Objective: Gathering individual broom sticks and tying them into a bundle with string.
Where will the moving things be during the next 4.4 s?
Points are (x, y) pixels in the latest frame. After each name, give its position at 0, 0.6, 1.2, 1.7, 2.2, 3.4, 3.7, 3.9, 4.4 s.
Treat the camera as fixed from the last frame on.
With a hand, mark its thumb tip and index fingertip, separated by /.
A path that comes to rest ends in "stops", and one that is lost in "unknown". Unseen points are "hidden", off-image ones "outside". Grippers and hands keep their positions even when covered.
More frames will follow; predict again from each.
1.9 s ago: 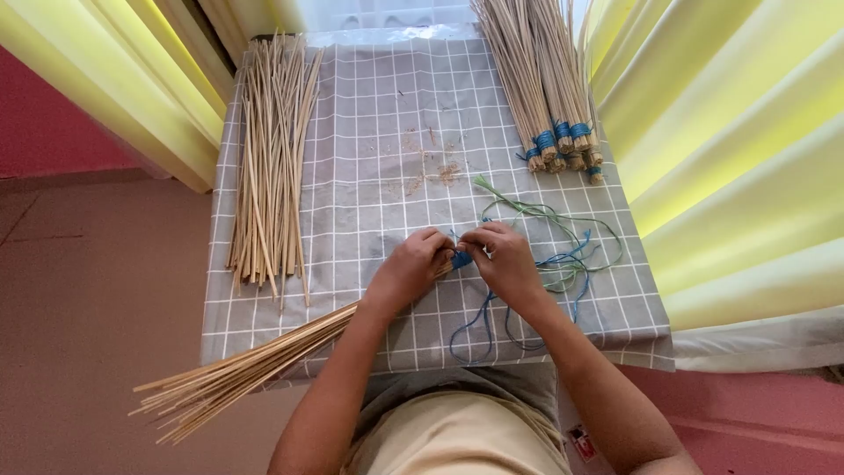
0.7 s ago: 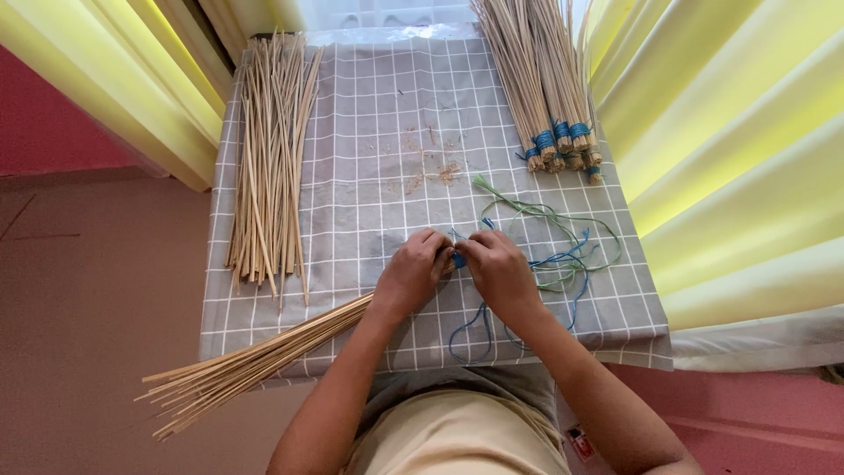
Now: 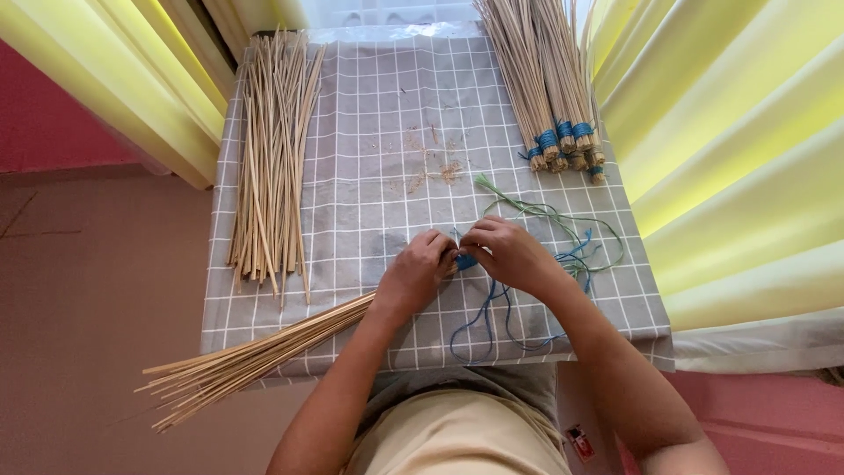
right hand: (464, 248)/(462, 249) (459, 243)/(465, 249) (468, 247)/(458, 235) (465, 248)/(462, 242) (465, 247)/(462, 240) (461, 256)/(460, 251) (462, 255)/(463, 252) (466, 251)/(461, 249) (457, 272)/(469, 262)

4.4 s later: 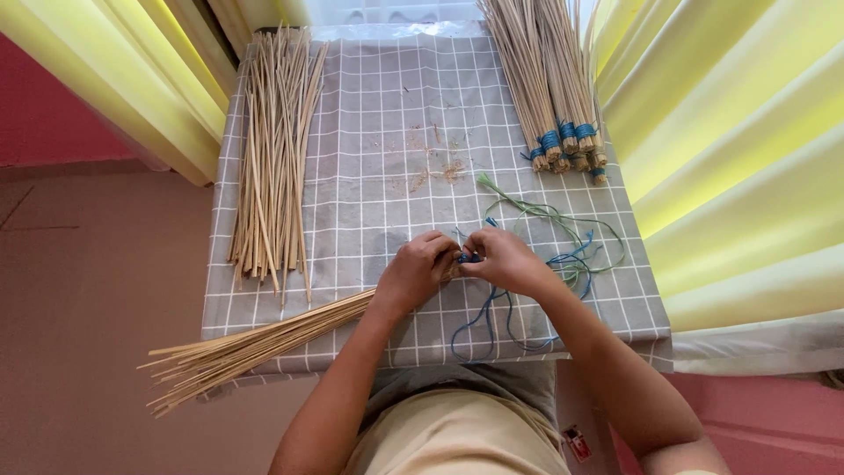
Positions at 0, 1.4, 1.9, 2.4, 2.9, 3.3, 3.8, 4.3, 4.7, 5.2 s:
right hand: (459, 272)/(471, 262) (465, 247)/(466, 248) (467, 244)/(465, 248) (469, 257)/(471, 254) (468, 245)/(463, 246) (473, 239)/(462, 231) (471, 251)/(466, 249) (478, 270)/(473, 266) (481, 275)/(478, 268) (467, 277)/(477, 278)

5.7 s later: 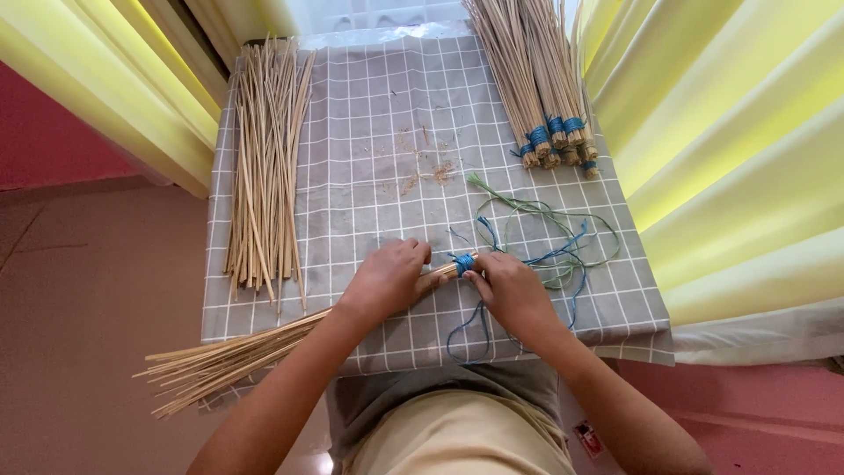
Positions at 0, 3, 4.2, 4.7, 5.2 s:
stick bundle bound with blue string: (309, 327) (550, 47) (553, 56) (550, 56) (539, 48)
right hand: (471, 272)/(473, 273) (541, 72)/(573, 53) (539, 82)/(569, 59) (544, 91)/(564, 73) (528, 102)/(542, 88)

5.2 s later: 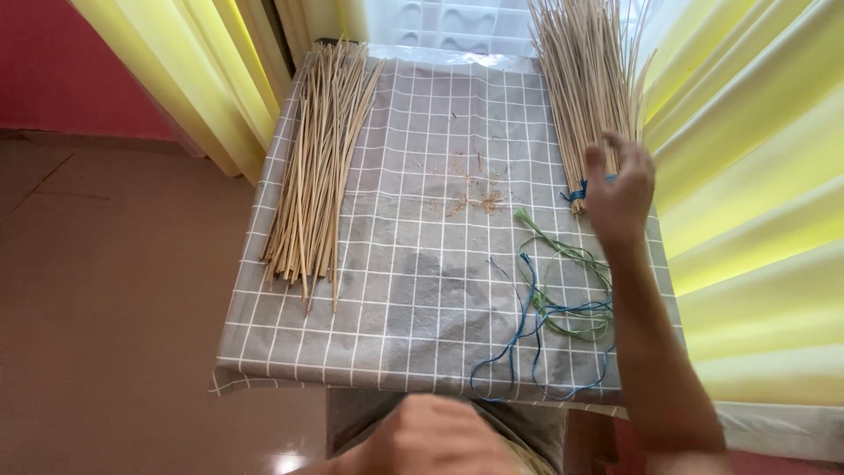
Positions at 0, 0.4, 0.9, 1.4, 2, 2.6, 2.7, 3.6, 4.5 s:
untied bunch of broom sticks: hidden hidden hidden hidden hidden hidden hidden (310, 187) (396, 208)
left hand: (517, 463)/(541, 444) (494, 373)/(481, 296) (534, 393)/(461, 337) (462, 363)/(462, 274) (305, 199)/(279, 201) (295, 183)/(279, 193) (295, 186)/(282, 193) (307, 190)/(307, 184) (399, 220)/(395, 209)
right hand: (590, 152)/(604, 140) (491, 402)/(473, 304) (436, 415)/(441, 341) (492, 345)/(488, 297) (473, 309)/(454, 300) (464, 314)/(444, 316) (462, 315)/(444, 317) (458, 318)/(440, 321) (408, 254)/(397, 259)

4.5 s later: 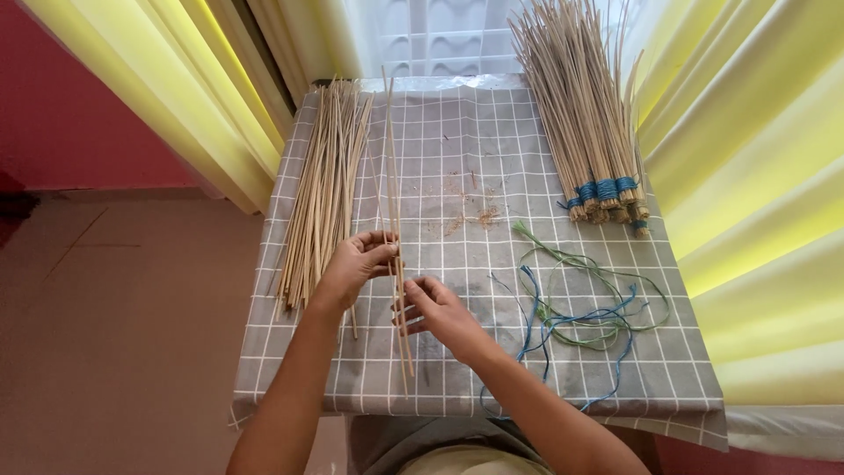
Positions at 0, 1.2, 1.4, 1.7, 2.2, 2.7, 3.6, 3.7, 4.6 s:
untied bunch of broom sticks: (394, 237) (478, 158) (468, 161) (441, 170) (419, 168) (462, 159) (430, 169) (429, 168) (453, 173)
left hand: (398, 249)/(395, 238) (347, 244)/(331, 247) (349, 241)/(341, 254) (383, 224)/(384, 232) (424, 209)/(424, 211) (349, 241)/(333, 241) (423, 220)/(421, 221) (429, 216)/(426, 218) (355, 239)/(335, 238)
right hand: (408, 282)/(400, 287) (493, 209)/(476, 213) (483, 213)/(465, 217) (456, 220)/(442, 228) (430, 236)/(431, 244) (460, 223)/(454, 234) (435, 239)/(435, 245) (435, 239)/(434, 246) (455, 230)/(449, 244)

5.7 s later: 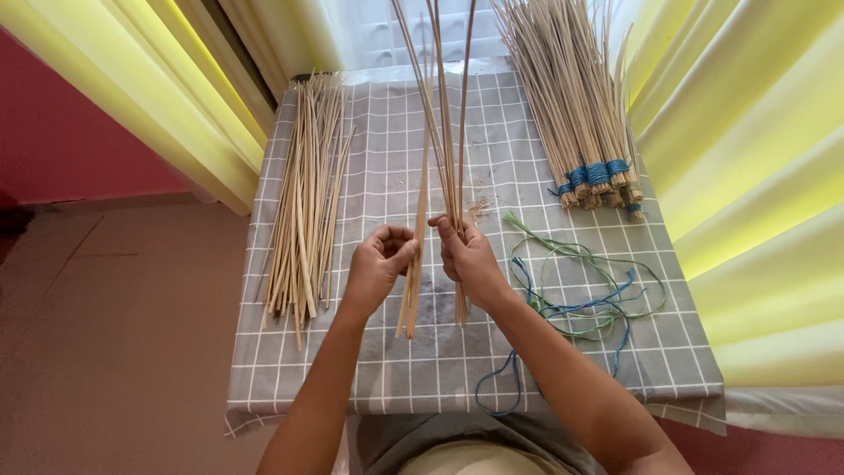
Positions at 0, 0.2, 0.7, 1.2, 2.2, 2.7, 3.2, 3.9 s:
untied bunch of broom sticks: (448, 161) (452, 165) (446, 169) (382, 184) (261, 159) (346, 154) (423, 151) (436, 147)
left hand: (416, 242)/(413, 237) (432, 247)/(428, 240) (440, 250)/(435, 243) (397, 179)/(413, 180) (316, 170)/(353, 196) (385, 179)/(405, 215) (343, 223)/(330, 228) (387, 220)/(388, 222)
right hand: (443, 218)/(435, 226) (434, 225)/(437, 228) (433, 221)/(432, 225) (414, 258)/(413, 273) (457, 213)/(413, 240) (411, 267)/(404, 258) (440, 257)/(430, 254) (430, 248)/(424, 245)

